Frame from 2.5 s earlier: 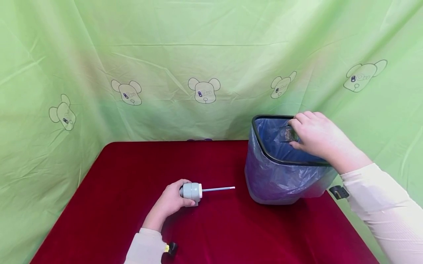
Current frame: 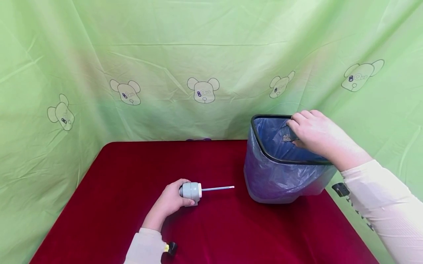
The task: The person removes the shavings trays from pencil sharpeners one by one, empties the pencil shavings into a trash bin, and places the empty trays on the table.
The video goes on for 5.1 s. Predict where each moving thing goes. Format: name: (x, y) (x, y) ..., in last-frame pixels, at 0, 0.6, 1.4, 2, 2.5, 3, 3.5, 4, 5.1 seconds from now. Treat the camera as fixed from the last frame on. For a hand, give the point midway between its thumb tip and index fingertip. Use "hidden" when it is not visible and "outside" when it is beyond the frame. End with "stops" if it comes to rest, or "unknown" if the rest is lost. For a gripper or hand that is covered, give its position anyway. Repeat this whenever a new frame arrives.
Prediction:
right hand: (297, 133) (298, 132) (296, 132) (295, 131) (294, 132) (294, 131) (294, 131) (293, 132) (287, 132)

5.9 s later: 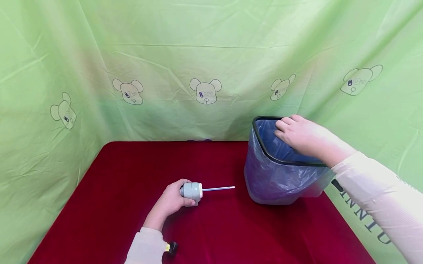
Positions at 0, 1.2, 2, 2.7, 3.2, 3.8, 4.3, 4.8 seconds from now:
clear plastic shavings tray: hidden hidden hidden hidden (288, 136) (290, 134) (295, 131) (296, 130)
right hand: (290, 136) (290, 135) (289, 136) (290, 130) (294, 129) (295, 132) (300, 130) (303, 129)

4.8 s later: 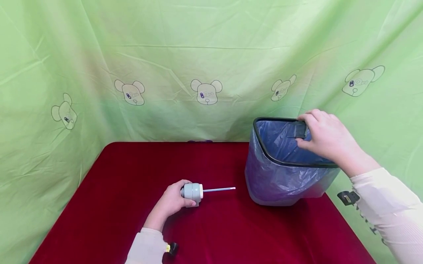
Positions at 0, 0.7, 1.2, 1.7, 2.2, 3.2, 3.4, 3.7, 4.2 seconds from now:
clear plastic shavings tray: (297, 130) (296, 130) (294, 129) (292, 130) (289, 129) (283, 127) (281, 126) (278, 126) (271, 126)
right hand: (305, 130) (304, 129) (304, 128) (303, 129) (302, 129) (296, 127) (294, 127) (291, 127) (284, 126)

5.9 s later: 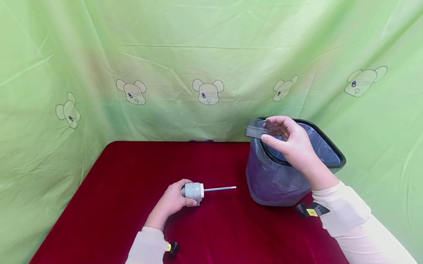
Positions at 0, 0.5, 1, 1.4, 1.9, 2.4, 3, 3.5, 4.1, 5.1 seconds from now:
clear plastic shavings tray: (256, 128) (252, 131) (247, 132) (242, 136) (237, 138) (232, 143) (227, 148) (226, 154) (223, 161) (222, 166)
right hand: (270, 129) (265, 131) (260, 134) (256, 137) (251, 140) (245, 144) (241, 150) (238, 155) (235, 162) (233, 168)

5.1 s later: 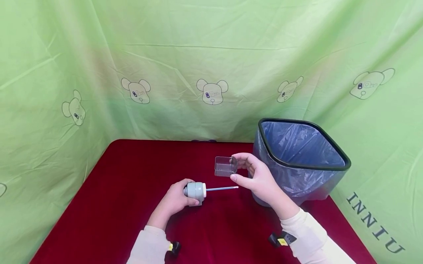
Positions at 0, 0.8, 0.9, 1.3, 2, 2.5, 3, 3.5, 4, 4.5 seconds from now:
clear plastic shavings tray: (225, 166) (225, 172) (225, 173) (224, 176) (224, 181) (223, 185) (221, 189) (221, 191) (221, 193) (220, 195)
right hand: (237, 168) (236, 174) (236, 175) (235, 177) (234, 182) (232, 186) (231, 189) (231, 192) (231, 195) (230, 196)

